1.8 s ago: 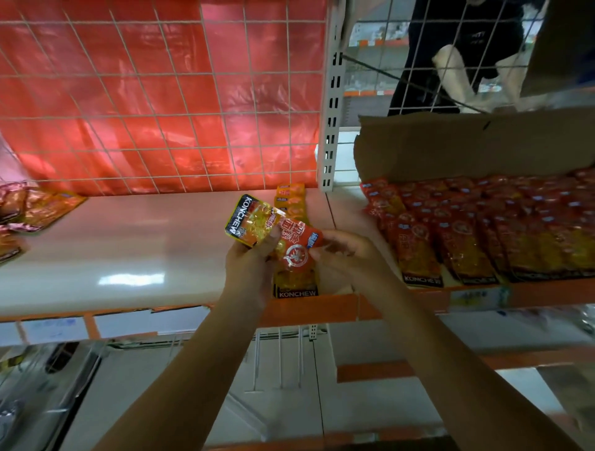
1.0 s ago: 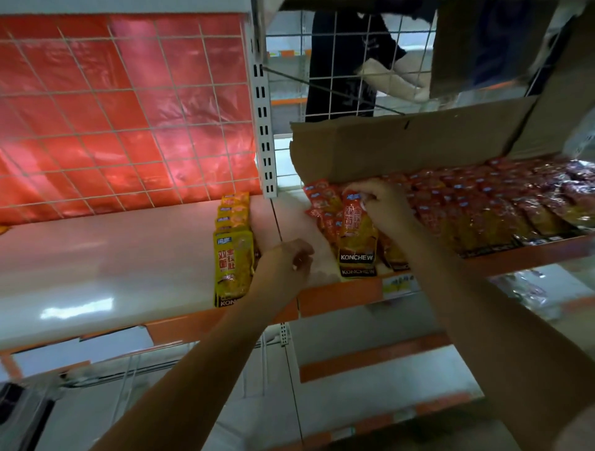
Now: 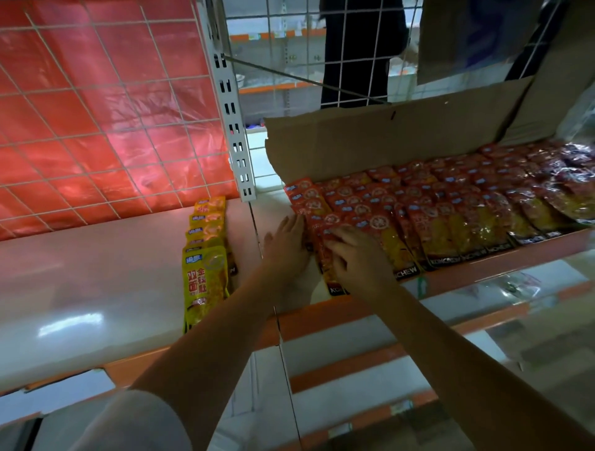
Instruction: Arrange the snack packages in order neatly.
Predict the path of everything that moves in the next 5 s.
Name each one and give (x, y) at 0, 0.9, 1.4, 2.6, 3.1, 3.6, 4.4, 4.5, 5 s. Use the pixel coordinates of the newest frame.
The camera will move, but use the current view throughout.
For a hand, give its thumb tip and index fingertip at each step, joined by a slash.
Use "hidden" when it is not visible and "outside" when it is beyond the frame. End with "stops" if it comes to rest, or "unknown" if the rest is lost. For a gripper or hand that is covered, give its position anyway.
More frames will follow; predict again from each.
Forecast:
red Konchew snack packet: hidden hidden hidden hidden outside outside outside outside (168, 264)
red Konchew snack packet: hidden hidden hidden outside outside outside outside outside (60, 292)
left hand: (309, 242)/(304, 210) (309, 242)/(303, 216) (223, 256)/(228, 228) outside outside outside outside outside (45, 273)/(37, 268)
right hand: (334, 255)/(327, 248) (330, 252)/(322, 244) (273, 259)/(256, 244) outside outside outside outside outside (171, 279)/(168, 252)

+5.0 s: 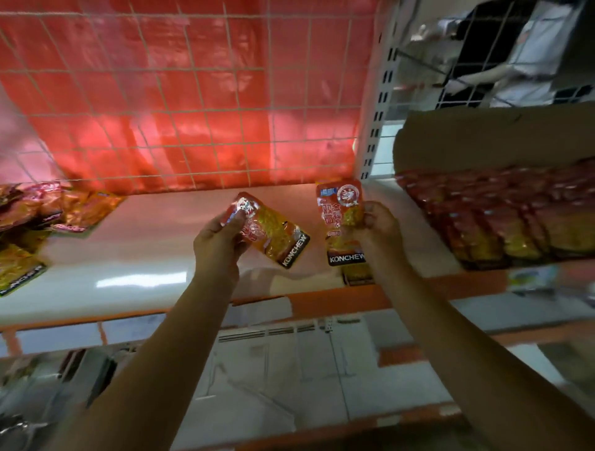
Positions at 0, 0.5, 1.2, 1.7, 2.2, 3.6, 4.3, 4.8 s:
red Konchew snack packet: (341, 221) (398, 222) (387, 186) hidden hidden hidden hidden hidden
red Konchew snack packet: (267, 230) (352, 222) (352, 204) (352, 202) (397, 195) stops
yellow Konchew snack packet: (16, 267) (16, 267) (16, 267) (16, 267) (16, 267) (16, 267) (16, 267) (31, 263)
left hand: (245, 215)/(242, 210) (329, 203)/(331, 199) (330, 185)/(331, 184) (332, 184)/(334, 182) (358, 190)/(350, 175) (241, 217)/(235, 201) outside outside
right hand: (340, 234)/(347, 210) (408, 216)/(402, 197) (390, 194)/(380, 185) (390, 184)/(380, 181) (410, 207)/(406, 171) (271, 204)/(269, 194) outside/(11, 255) (2, 268)/(40, 248)

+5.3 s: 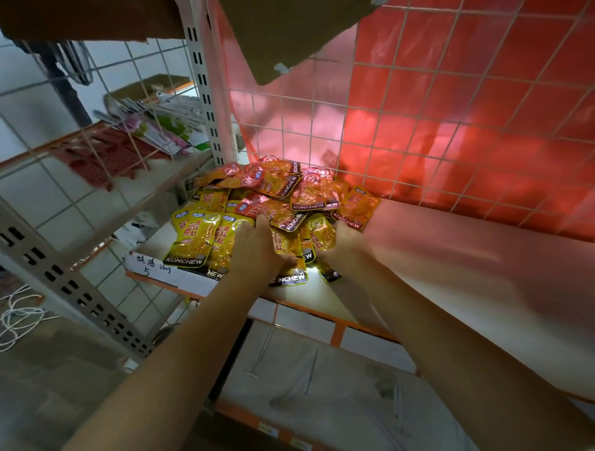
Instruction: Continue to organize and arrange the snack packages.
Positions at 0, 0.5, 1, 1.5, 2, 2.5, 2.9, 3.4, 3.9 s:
yellow Konchew snack packet: (323, 244) (382, 250) outside outside outside outside outside outside outside
yellow Konchew snack packet: (287, 256) (335, 254) (556, 286) outside outside outside outside outside outside
left hand: (299, 257)/(265, 219) (341, 261)/(340, 249) (540, 297)/(550, 273) outside outside outside outside outside/(591, 255) outside/(594, 253)
right hand: (313, 249)/(332, 232) (379, 252)/(389, 232) (583, 295)/outside outside outside outside outside outside outside

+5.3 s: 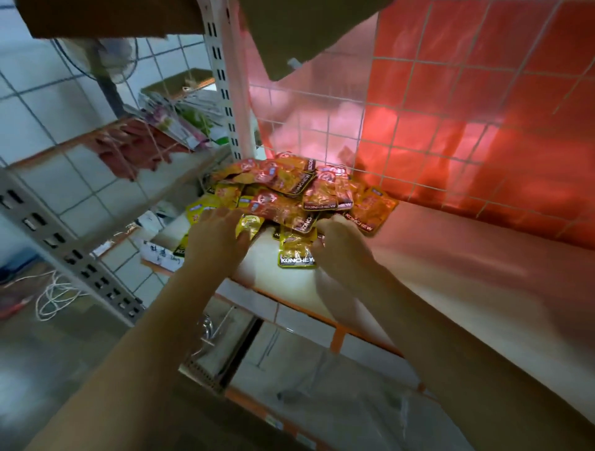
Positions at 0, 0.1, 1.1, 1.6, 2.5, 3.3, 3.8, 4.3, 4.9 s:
yellow Konchew snack packet: (297, 247) (297, 247) (336, 253) (439, 262) outside outside outside hidden hidden
yellow Konchew snack packet: (247, 228) (247, 228) (241, 227) (377, 248) outside outside outside outside outside
left hand: (247, 229)/(240, 214) (224, 220)/(213, 205) (260, 224)/(253, 224) (367, 238)/(374, 230) outside outside outside outside outside
right hand: (321, 242)/(319, 239) (305, 237)/(311, 231) (334, 253)/(342, 234) (434, 269)/(444, 252) outside outside outside outside outside

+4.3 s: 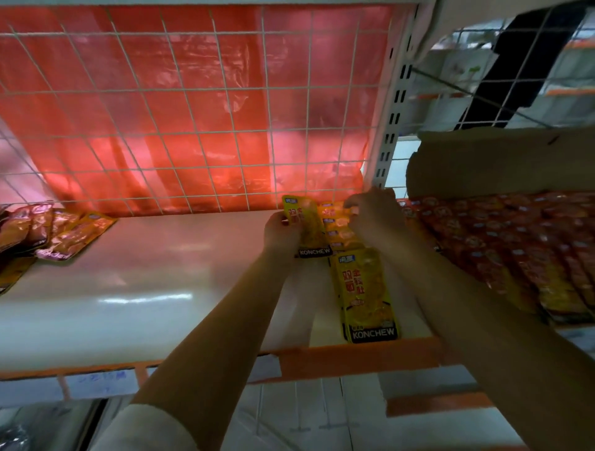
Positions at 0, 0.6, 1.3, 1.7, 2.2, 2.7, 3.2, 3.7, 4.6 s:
yellow Konchew snack packet: (307, 227) (305, 239) stops
yellow Konchew snack packet: outside outside outside outside outside outside outside outside (152, 269)
red Konchew snack packet: outside outside outside outside outside outside outside outside (209, 251)
left hand: (307, 228)/(300, 222) (306, 234)/(282, 237) (276, 233)/(260, 217) (137, 244)/(126, 227) outside outside outside outside (163, 276)/(155, 258)
right hand: (354, 216)/(344, 202) (347, 220)/(341, 205) (309, 219)/(301, 207) (177, 235)/(175, 224) (7, 252)/(7, 245) outside outside outside (211, 255)/(218, 225)

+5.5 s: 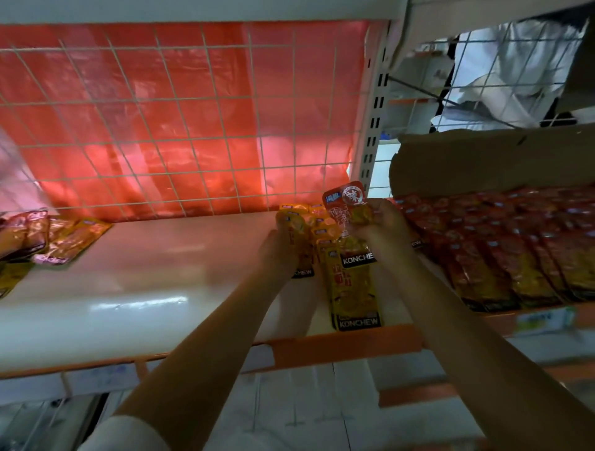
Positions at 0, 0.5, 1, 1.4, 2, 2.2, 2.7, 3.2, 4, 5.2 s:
yellow Konchew snack packet: (297, 244) (301, 248) (318, 244) (315, 245) (307, 249) (297, 250) stops
red Konchew snack packet: (350, 224) (366, 230) (413, 236) (412, 241) (393, 237) hidden hidden hidden hidden hidden
yellow Konchew snack packet: outside outside outside outside outside outside outside outside outside (154, 270)
yellow Konchew snack packet: outside outside outside outside outside outside outside outside outside (190, 248)
left hand: (298, 239)/(281, 211) (298, 240)/(285, 221) (323, 228)/(314, 201) (314, 234)/(309, 213) (304, 240)/(298, 217) (280, 242)/(273, 215) (122, 262)/(114, 233) outside outside (140, 286)/(137, 263)
right hand: (342, 228)/(354, 204) (358, 230)/(371, 204) (412, 222)/(420, 206) (409, 242)/(410, 228) (394, 241)/(388, 226) (362, 234)/(349, 215) (190, 255)/(171, 242) (8, 284)/(20, 279) outside/(9, 274) (199, 266)/(196, 248)

